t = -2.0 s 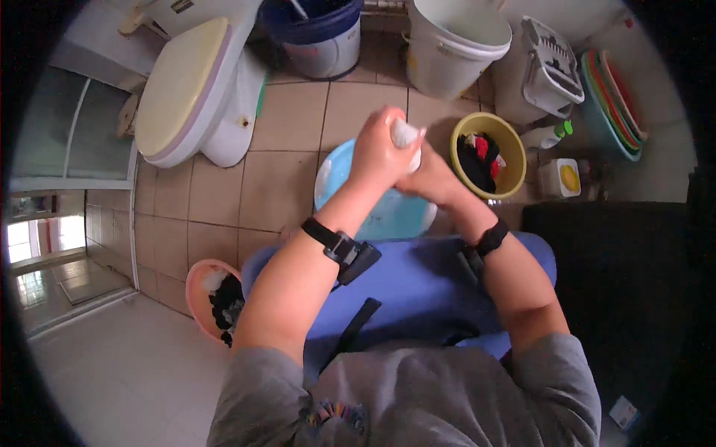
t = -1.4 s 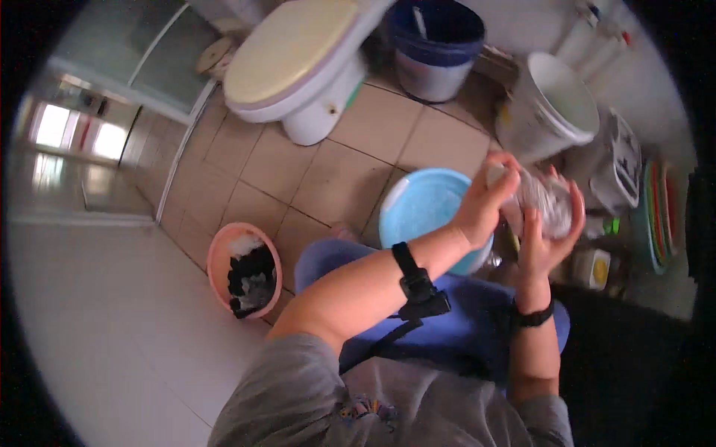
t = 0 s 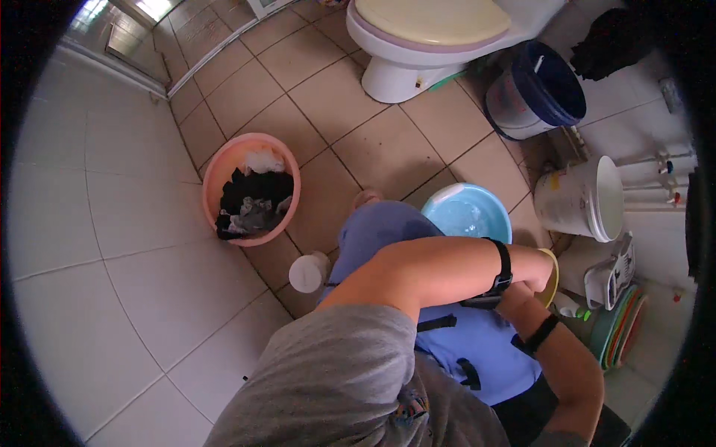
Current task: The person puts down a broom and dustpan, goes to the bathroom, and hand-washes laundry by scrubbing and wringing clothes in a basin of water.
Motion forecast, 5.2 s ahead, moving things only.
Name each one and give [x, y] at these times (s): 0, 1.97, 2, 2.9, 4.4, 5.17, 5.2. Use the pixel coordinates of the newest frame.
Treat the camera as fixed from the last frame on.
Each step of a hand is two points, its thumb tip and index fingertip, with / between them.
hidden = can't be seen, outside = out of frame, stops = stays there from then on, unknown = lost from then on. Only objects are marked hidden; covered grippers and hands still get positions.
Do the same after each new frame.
grey garment: [256, 215] [256, 215] [256, 215] [256, 215] hidden [236, 171] [236, 172]
left hand: [536, 285]/[532, 279] [237, 228]/[226, 220] [237, 226]/[226, 219] [253, 192]/[255, 181] [236, 207]/[226, 204] [275, 207]/[269, 195] [271, 205]/[265, 192]
right hand: [486, 297]/[482, 287] [559, 303]/[559, 292] [558, 302]/[559, 292] [547, 288]/[543, 281] [536, 284]/[534, 279] [501, 270]/[498, 266] [503, 270]/[500, 267]

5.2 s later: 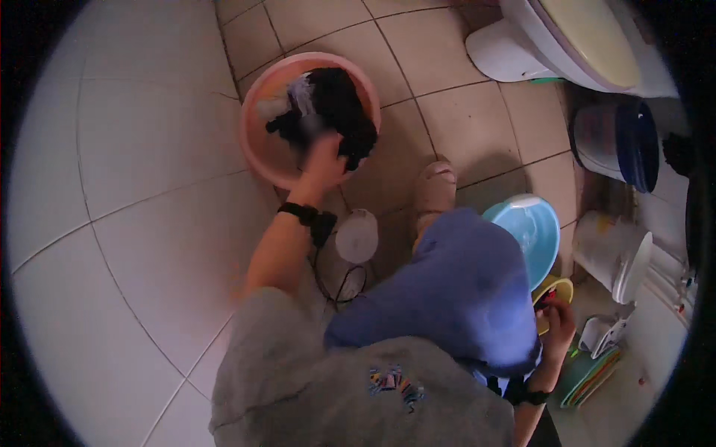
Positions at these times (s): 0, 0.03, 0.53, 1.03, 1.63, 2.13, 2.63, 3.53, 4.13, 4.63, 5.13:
small black garment: [286, 127] [286, 127] [278, 125] [253, 135] [616, 373] [573, 309] [551, 296] [535, 283] [527, 240] [506, 253] [525, 241]
large black garment: [341, 112] [341, 112] [369, 129] stops
left hand: [344, 152]/[341, 135] [338, 148]/[335, 131] [288, 126]/[284, 129] [249, 118]/[242, 115] [624, 345]/[639, 300] [570, 243]/[567, 222] [557, 236]/[555, 211] [533, 239]/[535, 229] [501, 238]/[523, 232] [497, 237]/[504, 223] [504, 237]/[514, 212]
right hand: [552, 308]/[551, 303] [553, 308]/[552, 303] [548, 319]/[547, 314] [577, 330]/[576, 325] [605, 352]/[606, 326] [583, 331]/[587, 327] [551, 336]/[546, 337] [544, 303]/[533, 299] [500, 256]/[520, 242] [476, 242]/[477, 242] [521, 246]/[531, 239]

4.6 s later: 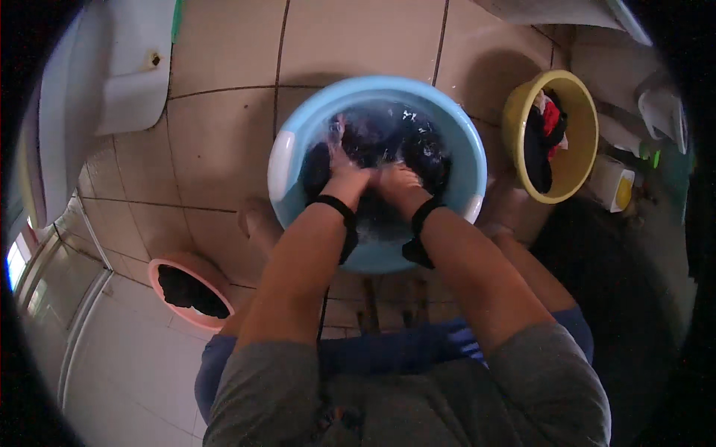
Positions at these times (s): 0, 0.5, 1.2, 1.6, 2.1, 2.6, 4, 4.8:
small black garment: [378, 145] [326, 165] [307, 193] [325, 203] [327, 175] [325, 175] [317, 172] [319, 169]
left hand: [339, 161]/[327, 135] [316, 190]/[281, 161] [264, 187]/[306, 177] [290, 183]/[306, 178] [320, 185]/[309, 153] [295, 187]/[294, 160] [299, 200]/[275, 173] [307, 187]/[299, 180]
right hand: [346, 175]/[353, 166] [349, 158]/[347, 131] [280, 248]/[291, 232] [308, 171]/[323, 169] [324, 179]/[343, 160] [352, 154]/[344, 120] [345, 179]/[361, 143] [329, 174]/[333, 157]

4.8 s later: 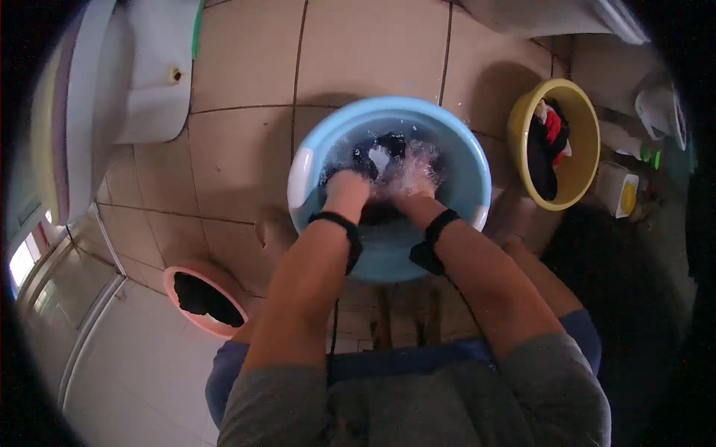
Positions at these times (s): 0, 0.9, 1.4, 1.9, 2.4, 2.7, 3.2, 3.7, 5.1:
small black garment: [378, 173] [382, 307] [388, 203] [392, 183] [380, 185] [384, 170] [341, 206] [382, 189] [372, 204]
left hand: [365, 190]/[358, 181] [275, 263]/[268, 271] [343, 230]/[342, 212] [381, 188]/[387, 164] [354, 192]/[349, 151] [357, 157]/[339, 153] [324, 193]/[350, 185] [366, 210]/[361, 187] [335, 166]/[358, 167]
right hand: [387, 180]/[393, 164] [467, 300]/[446, 270] [440, 200]/[432, 167] [412, 183]/[400, 163] [406, 170]/[427, 129] [375, 173]/[404, 152] [337, 246]/[345, 223] [395, 182]/[415, 146] [359, 185]/[367, 176]

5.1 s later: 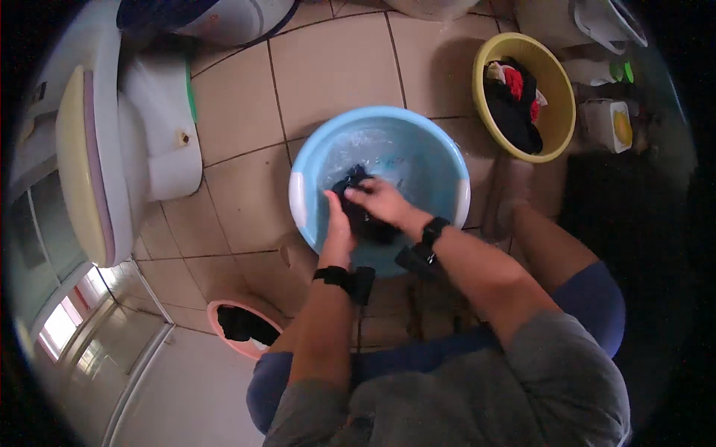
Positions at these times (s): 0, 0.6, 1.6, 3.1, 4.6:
small black garment: [365, 210] [366, 212] [364, 211] [375, 183] [353, 235]
left hand: [324, 186]/[348, 183] [347, 190]/[339, 182] [346, 200]/[350, 189] [380, 203]/[368, 176] [301, 218]/[304, 213]
right hand: [345, 196]/[353, 187] [347, 170]/[359, 166] [346, 200]/[354, 189] [380, 186]/[378, 164] [366, 223]/[365, 191]

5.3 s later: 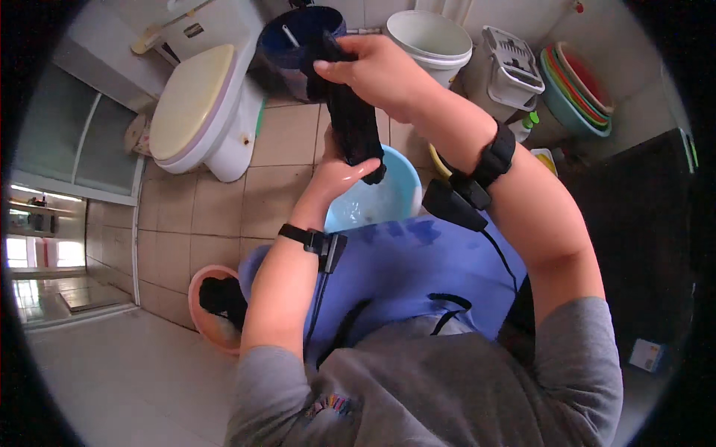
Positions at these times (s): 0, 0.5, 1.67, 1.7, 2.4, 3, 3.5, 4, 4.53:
small black garment: [352, 117] [362, 171] [381, 167] [382, 171] [369, 211] [373, 208] [359, 196] [351, 165] [386, 135]
left hand: [372, 163]/[337, 118] [365, 182]/[354, 160] [349, 168]/[336, 162] [349, 174]/[336, 164] [367, 211]/[373, 200] [369, 211]/[368, 197] [347, 218]/[344, 206] [354, 183]/[329, 143] [341, 145]/[339, 130]
right hand: [318, 68]/[322, 68] [357, 139]/[352, 125] [426, 164]/[414, 147] [426, 168]/[414, 153] [384, 213]/[380, 197] [391, 204]/[382, 192] [375, 205]/[372, 194] [328, 133]/[330, 120] [436, 124]/[435, 112]

